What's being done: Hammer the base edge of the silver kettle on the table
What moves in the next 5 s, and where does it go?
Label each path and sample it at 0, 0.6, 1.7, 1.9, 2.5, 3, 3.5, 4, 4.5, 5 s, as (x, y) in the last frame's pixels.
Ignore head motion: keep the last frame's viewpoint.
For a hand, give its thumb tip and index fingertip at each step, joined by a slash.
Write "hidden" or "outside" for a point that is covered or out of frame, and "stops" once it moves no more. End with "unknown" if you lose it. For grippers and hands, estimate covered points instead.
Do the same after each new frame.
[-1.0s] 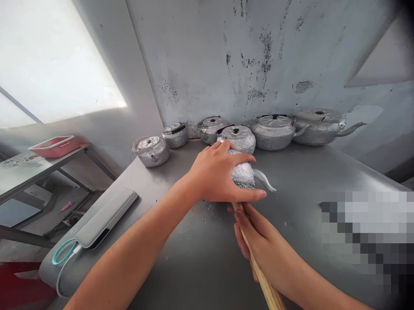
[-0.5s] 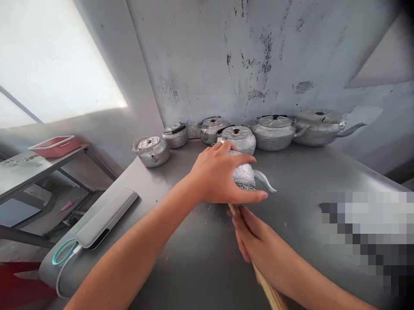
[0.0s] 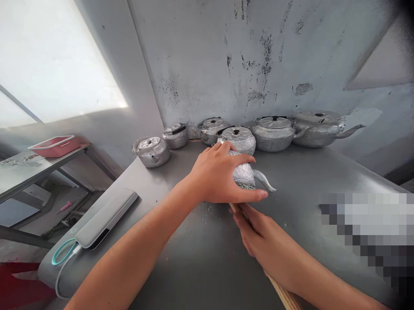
wooden-handled hammer: (253, 246) (254, 246) (255, 248) (257, 246) (257, 245) (260, 245) (261, 238) (258, 240) (256, 240) (255, 240)
left hand: (266, 195)/(256, 162) (268, 195)/(257, 162) (269, 194)/(256, 162) (269, 193)/(255, 161) (270, 193)/(255, 160) (269, 192)/(254, 160) (266, 185)/(249, 155) stops
right hand: (235, 211)/(231, 221) (237, 212)/(232, 223) (235, 211)/(235, 229) (237, 212)/(234, 225) (244, 213)/(236, 224) (241, 213)/(243, 232) (241, 224)/(246, 236) (238, 214)/(236, 228) (235, 212)/(233, 228) (236, 212)/(238, 228)

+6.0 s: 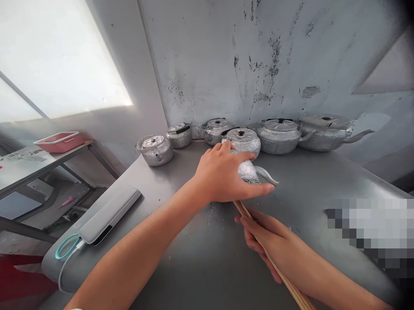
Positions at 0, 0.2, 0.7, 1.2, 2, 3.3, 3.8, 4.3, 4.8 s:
lidless silver kettle with wrapped handle: (236, 175) (236, 174) (235, 174) (232, 173) (234, 173) (234, 174) (233, 173) (230, 172) (228, 172)
wooden-handled hammer: (261, 244) (260, 244) (258, 241) (258, 240) (263, 234) (271, 237) (262, 238) (256, 233) (253, 232)
left hand: (274, 188)/(257, 159) (275, 188)/(257, 159) (273, 187)/(256, 157) (271, 183)/(254, 156) (272, 188)/(257, 158) (272, 191)/(259, 160) (272, 186)/(256, 157) (265, 173)/(248, 152) (263, 169)/(244, 150)
right hand: (241, 213)/(244, 231) (240, 212)/(244, 232) (239, 212)/(241, 231) (238, 216)/(241, 235) (243, 214)/(248, 234) (244, 205)/(245, 224) (244, 209)/(243, 226) (242, 212)/(242, 228) (243, 210)/(236, 222)

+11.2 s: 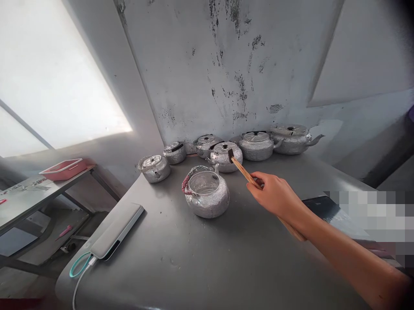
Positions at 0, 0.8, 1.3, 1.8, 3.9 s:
lidless silver kettle with wrapped handle: (208, 195) (209, 195) (210, 194) (210, 194) (203, 186)
right hand: (245, 184)/(247, 181) (245, 183)/(250, 190) (247, 184)/(248, 189) (246, 183)/(247, 188) (247, 178)/(244, 179)

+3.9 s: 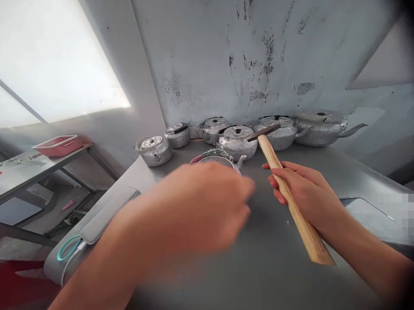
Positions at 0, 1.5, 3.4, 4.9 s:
lidless silver kettle with wrapped handle: (216, 177) (219, 186) (226, 175) (233, 179)
wooden-handled hammer: (286, 189) (283, 191) hidden (253, 236)
left hand: (242, 194)/(234, 203) (231, 181)/(213, 188) (257, 200)/(248, 162) (262, 201)/(249, 164)

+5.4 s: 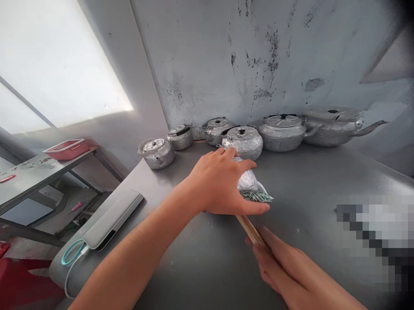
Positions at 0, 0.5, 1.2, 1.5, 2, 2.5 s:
right hand: (250, 240)/(259, 264) (250, 239)/(252, 259) (251, 241)/(252, 257) (253, 239)/(251, 255) stops

